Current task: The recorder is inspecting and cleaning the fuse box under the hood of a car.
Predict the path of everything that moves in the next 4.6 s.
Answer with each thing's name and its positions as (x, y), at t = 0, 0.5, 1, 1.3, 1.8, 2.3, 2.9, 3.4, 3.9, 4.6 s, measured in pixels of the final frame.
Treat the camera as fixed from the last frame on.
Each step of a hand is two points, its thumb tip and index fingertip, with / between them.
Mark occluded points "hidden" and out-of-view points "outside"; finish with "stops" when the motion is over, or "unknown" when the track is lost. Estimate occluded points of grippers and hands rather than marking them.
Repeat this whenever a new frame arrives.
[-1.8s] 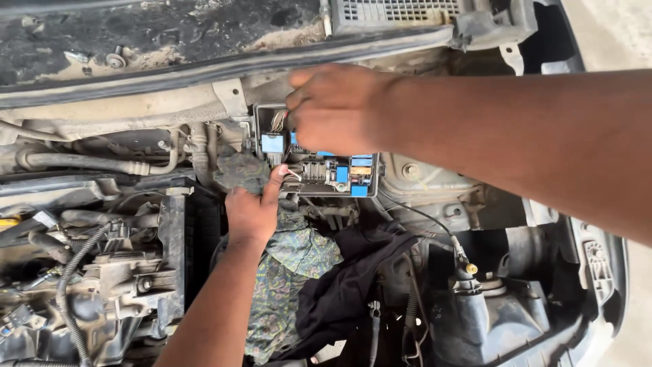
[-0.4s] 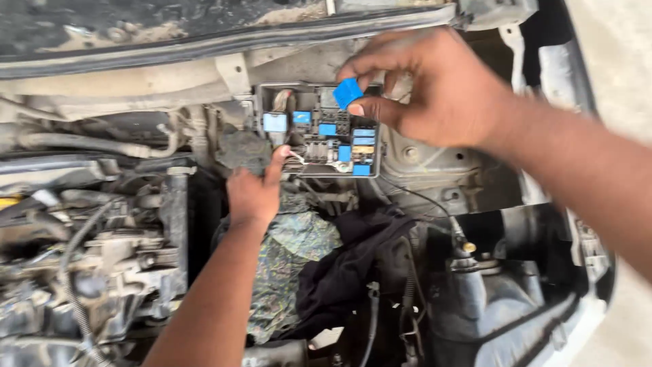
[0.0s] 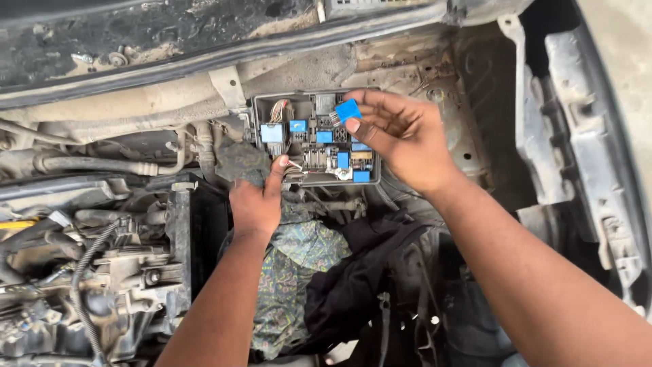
small blue relay: (347, 111) (361, 118) (359, 121) (359, 123) (358, 115) (368, 100) (376, 90) (374, 88) (370, 91) (366, 92)
green patterned rag: (293, 275) (293, 275) (307, 188) (337, 195) (320, 151) (334, 188) (338, 196) (339, 198) (340, 203) (331, 209)
left hand: (283, 160)/(267, 171) (277, 165)/(263, 181) (341, 169)/(313, 152) (342, 158)/(315, 141) (348, 115)/(337, 126) (349, 91)/(334, 114) (369, 85)/(354, 67) (359, 85)/(347, 72) (356, 85)/(346, 68) (350, 92)/(342, 72)
right hand: (350, 127)/(345, 99) (364, 134)/(357, 99) (361, 130)/(350, 105) (362, 135)/(349, 103) (364, 127)/(347, 106) (371, 117)/(357, 97) (384, 99)/(371, 74) (381, 101)/(370, 76) (375, 103)/(366, 78) (370, 105)/(363, 82)

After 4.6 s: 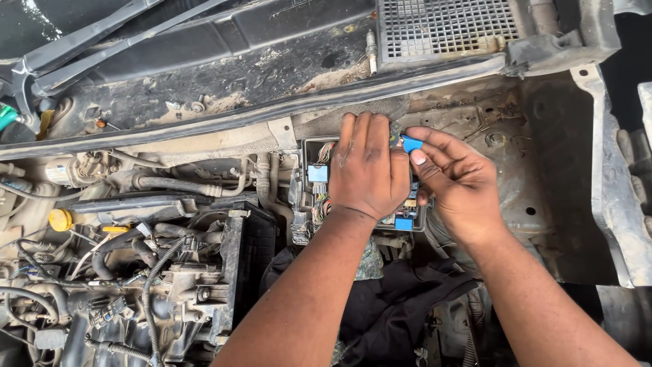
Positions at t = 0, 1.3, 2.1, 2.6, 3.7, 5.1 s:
small blue relay: (412, 145) (415, 146) (413, 143) (415, 146) (409, 153) (391, 165)
green patterned rag: (369, 255) (370, 255) (370, 255) (372, 259) (372, 260) (336, 249)
left hand: (393, 147)/(387, 127) (403, 124)/(384, 130) (390, 119)/(375, 123) (409, 144)/(394, 132) (403, 144)/(394, 141) (296, 244)/(300, 240)
right hand: (415, 158)/(410, 134) (417, 157)/(417, 135) (420, 155)/(416, 131) (433, 147)/(415, 137) (413, 171)/(406, 146) (396, 176)/(388, 156)

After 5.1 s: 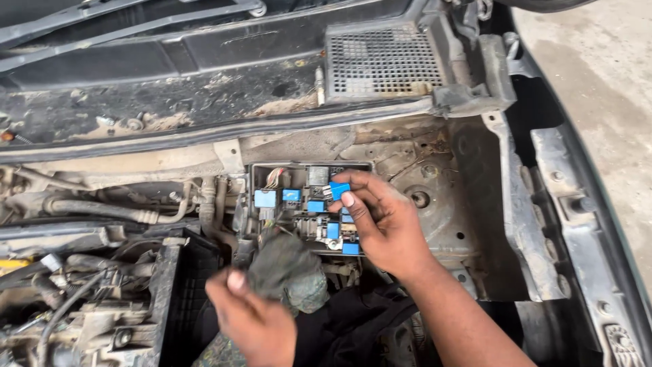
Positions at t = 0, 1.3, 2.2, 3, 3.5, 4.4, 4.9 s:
small blue relay: (339, 191) (316, 188) stops
green patterned rag: (283, 277) (295, 294) stops
left hand: (241, 273)/(245, 269) (278, 303)/(265, 294) stops
right hand: (344, 201)/(336, 183) (321, 200)/(319, 186) (320, 203)/(317, 191) (320, 202)/(317, 190) (325, 203)/(319, 192) (315, 220)/(314, 205) (312, 222)/(313, 202)

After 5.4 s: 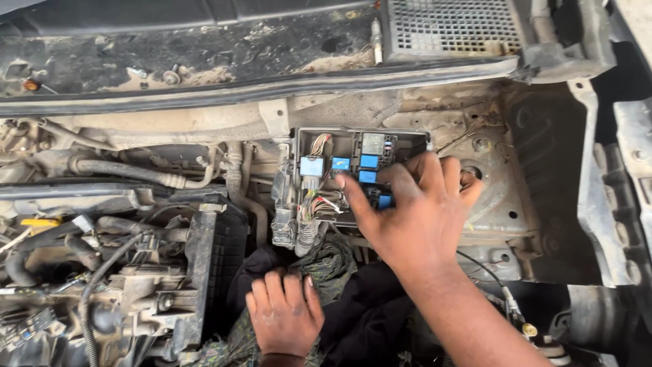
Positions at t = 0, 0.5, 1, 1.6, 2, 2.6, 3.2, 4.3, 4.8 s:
right hand: (345, 185)/(379, 187) (355, 184)/(381, 182) (352, 183)/(379, 191) (351, 183)/(377, 188) (349, 181)/(380, 188) (347, 178)/(379, 188) (355, 178)/(386, 187) (419, 283)/(432, 270) (425, 275)/(430, 275)

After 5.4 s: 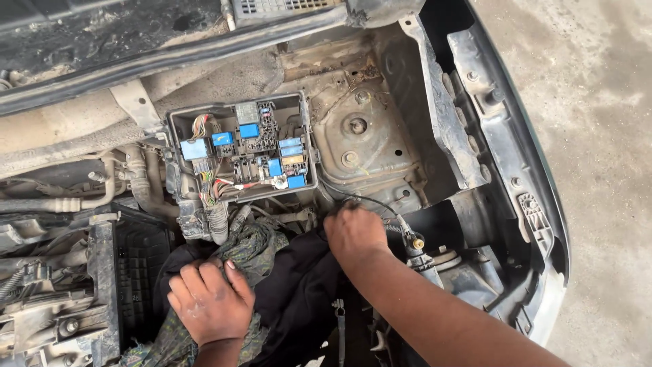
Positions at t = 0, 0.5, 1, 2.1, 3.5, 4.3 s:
small blue relay: hidden hidden hidden (241, 225) (257, 216) (249, 220)
green patterned rag: (248, 257) (248, 257) (248, 257) (232, 293) (239, 248) (229, 251)
left hand: (230, 262)/(216, 267) (230, 261)/(214, 265) (225, 258)/(210, 267) (198, 259)/(198, 267) (236, 205)/(242, 205) (224, 213)/(234, 227)
right hand: (344, 236)/(344, 228) (337, 225)/(338, 218) (337, 223)/(336, 221) (249, 244)/(230, 215) (265, 233)/(260, 200) (259, 232)/(248, 203)

